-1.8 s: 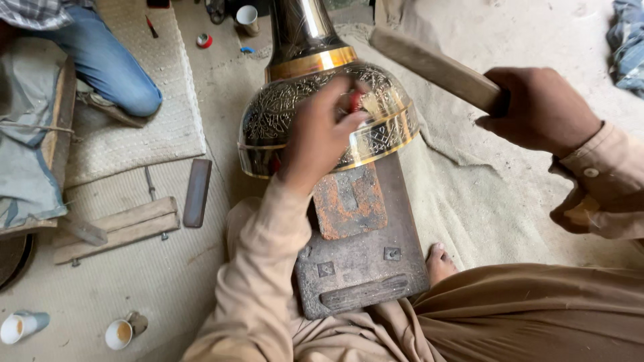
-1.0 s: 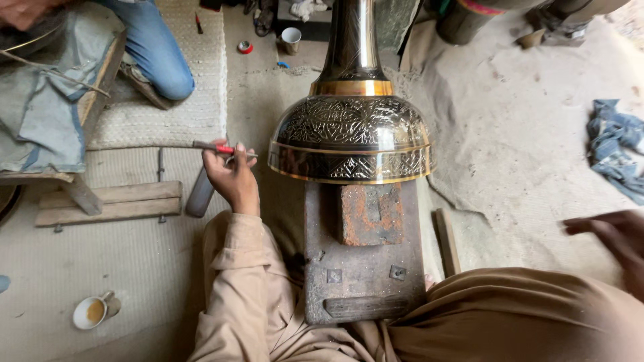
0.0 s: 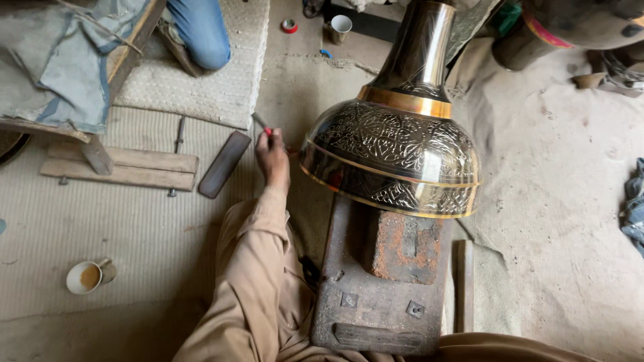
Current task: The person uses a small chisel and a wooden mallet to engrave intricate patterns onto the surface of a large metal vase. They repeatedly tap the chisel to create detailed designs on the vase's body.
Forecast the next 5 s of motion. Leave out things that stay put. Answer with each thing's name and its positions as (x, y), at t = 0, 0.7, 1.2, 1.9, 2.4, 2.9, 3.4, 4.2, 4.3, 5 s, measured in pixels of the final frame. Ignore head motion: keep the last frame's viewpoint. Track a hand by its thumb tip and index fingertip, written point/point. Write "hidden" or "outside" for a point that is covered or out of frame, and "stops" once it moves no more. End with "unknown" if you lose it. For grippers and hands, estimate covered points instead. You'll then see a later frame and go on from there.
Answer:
small red-handled chisel: (268, 131) (304, 141) (285, 143) (257, 148) (312, 171) (403, 162) (425, 155) (439, 171) (421, 158) (398, 160)
wooden stick mallet: (465, 287) (465, 287) (465, 287) (465, 287) (465, 287) outside (530, 160) (525, 177) (540, 164) (568, 167)
left hand: (277, 129)/(280, 132) (303, 134)/(310, 136) (290, 147)/(296, 138) (269, 150)/(265, 141) (332, 183)/(317, 156) (414, 181)/(415, 148) (424, 182)/(444, 141) (430, 185)/(456, 158) (425, 174)/(438, 142) (415, 171)/(399, 157)
right hand: (492, 183)/(491, 158) (488, 150)/(463, 164) (480, 139)/(457, 150) (484, 209)/(494, 191) (455, 280)/(454, 282) (579, 238)/(583, 224) (510, 210)/(532, 187) (508, 217)/(521, 202) (507, 211)/(523, 193) (553, 143)/(554, 142)

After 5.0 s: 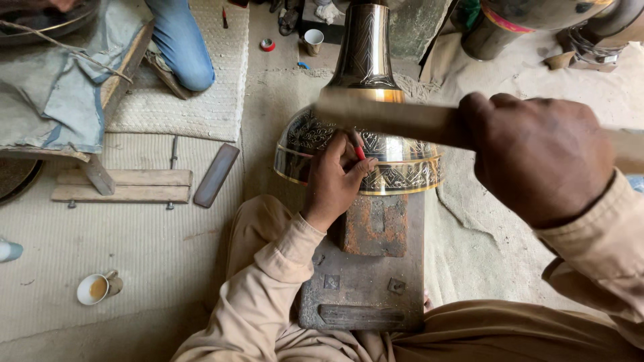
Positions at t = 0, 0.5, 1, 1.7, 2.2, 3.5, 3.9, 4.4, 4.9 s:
small red-handled chisel: (359, 151) (352, 152) (367, 145) (357, 149) (385, 141) (378, 138) (381, 141) (341, 141) (345, 145)
wooden stick mallet: (473, 128) (467, 139) (474, 123) (467, 138) (456, 127) (458, 135) (454, 130) (453, 106) (446, 116)
left hand: (376, 159)/(360, 148) (373, 159)/(358, 152) (382, 154)/(369, 137) (375, 154)/(360, 142) (382, 166)/(404, 125) (378, 161)/(396, 123) (380, 163)/(392, 126) (358, 151)/(345, 139) (361, 155)/(347, 144)
right hand: (475, 115)/(480, 116) (474, 128)/(466, 116) (484, 118)/(484, 113) (468, 136)/(461, 116) (451, 179)/(465, 162) (458, 183)/(470, 159) (486, 154)/(489, 138) (456, 102)/(455, 102) (440, 108)/(448, 101)

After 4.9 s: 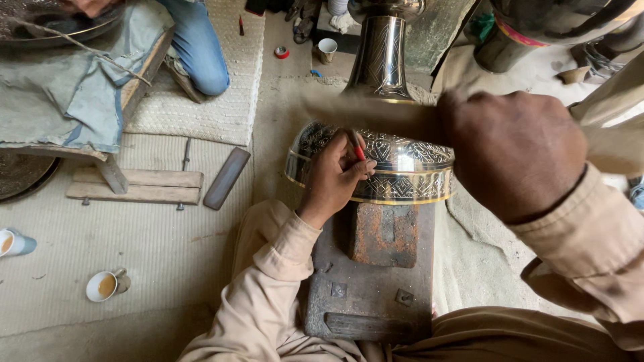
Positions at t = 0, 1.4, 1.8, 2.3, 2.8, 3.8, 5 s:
small red-handled chisel: (359, 152) (350, 162) (361, 158) (355, 163) (362, 161) (359, 161) (419, 151)
wooden stick mallet: (463, 126) (484, 152) (488, 146) (460, 148) (466, 149) (449, 151) (483, 149)
left hand: (375, 162)/(362, 150) (370, 167)/(353, 158) (377, 166)/(363, 157) (375, 169)/(359, 163) (379, 171)/(365, 164) (378, 167)/(365, 156) (416, 174)/(432, 137)
right hand: (457, 118)/(465, 112) (450, 149)/(420, 111) (464, 146)/(435, 98) (462, 155)/(420, 110) (469, 145)/(433, 106) (483, 171)/(464, 124) (502, 181)/(511, 171)

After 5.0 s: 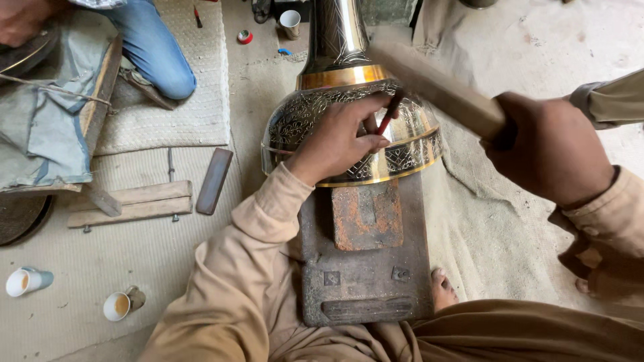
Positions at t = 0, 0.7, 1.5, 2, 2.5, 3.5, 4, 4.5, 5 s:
small red-handled chisel: (387, 118) (405, 118) (416, 139) (371, 120) (402, 127) (409, 139) (389, 129) (400, 138) (395, 135)
wooden stick mallet: (458, 101) (467, 105) (461, 119) (465, 84) (474, 102) (495, 120) (469, 106) (461, 113) (458, 118)
left hand: (389, 144)/(398, 99) (399, 148)/(415, 108) (401, 159)/(432, 132) (382, 141)/(377, 101) (394, 153)/(414, 109) (391, 161)/(420, 133) (386, 154)/(399, 125) (388, 161)/(405, 135) (386, 157)/(400, 127)
right hand: (483, 133)/(492, 120) (479, 158)/(486, 132) (466, 165)/(473, 145) (460, 148)/(475, 127) (471, 153)/(479, 136) (468, 164)/(474, 154) (474, 156)/(476, 142) (480, 142)/(472, 139) (467, 156)/(466, 143)

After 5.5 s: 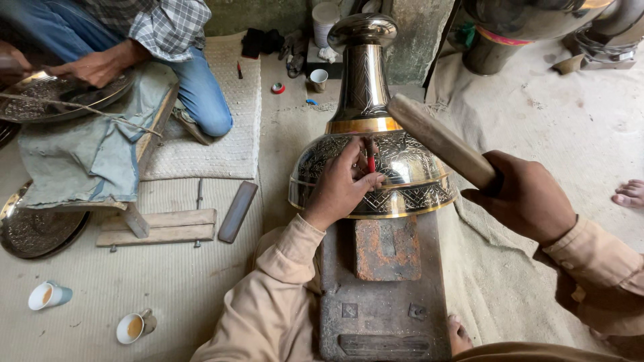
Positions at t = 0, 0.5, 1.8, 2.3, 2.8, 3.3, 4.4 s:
small red-handled chisel: (371, 162) (405, 171) (355, 175) (347, 189) (378, 169) (405, 173) (348, 184)
wooden stick mallet: (453, 151) (472, 132) (430, 132) (420, 157) (464, 143) (466, 137) (451, 155)
left hand: (383, 175)/(377, 142) (403, 191)/(417, 161) (376, 186)/(361, 180) (368, 190)/(352, 188) (391, 185)/(386, 172) (400, 192)/(408, 176) (364, 197)/(353, 175)
right hand: (464, 193)/(477, 168) (465, 184)/(477, 168) (457, 135)/(454, 129) (424, 143)/(426, 131) (488, 147)/(479, 136) (478, 188)/(486, 173) (457, 207)/(471, 188)

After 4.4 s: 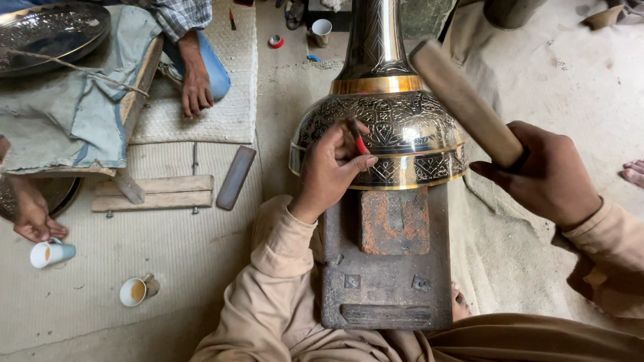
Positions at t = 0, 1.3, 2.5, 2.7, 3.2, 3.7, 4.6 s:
small red-handled chisel: (359, 143) (339, 168) (347, 158) (348, 160) (359, 155) (393, 157) (370, 144)
wooden stick mallet: (475, 113) (437, 138) (484, 125) (479, 132) (423, 149) (461, 155) (463, 117)
left hand: (376, 157)/(365, 133) (353, 166)/(333, 150) (370, 162)/(352, 157) (369, 163)/(352, 158) (371, 165)/(361, 142) (390, 175)/(412, 143) (380, 164)/(379, 139)
right hand: (476, 170)/(492, 151) (370, 157)/(334, 116) (435, 127)/(393, 87) (438, 135)/(390, 93) (451, 182)/(449, 141) (474, 186)/(488, 163) (468, 169)/(484, 139)

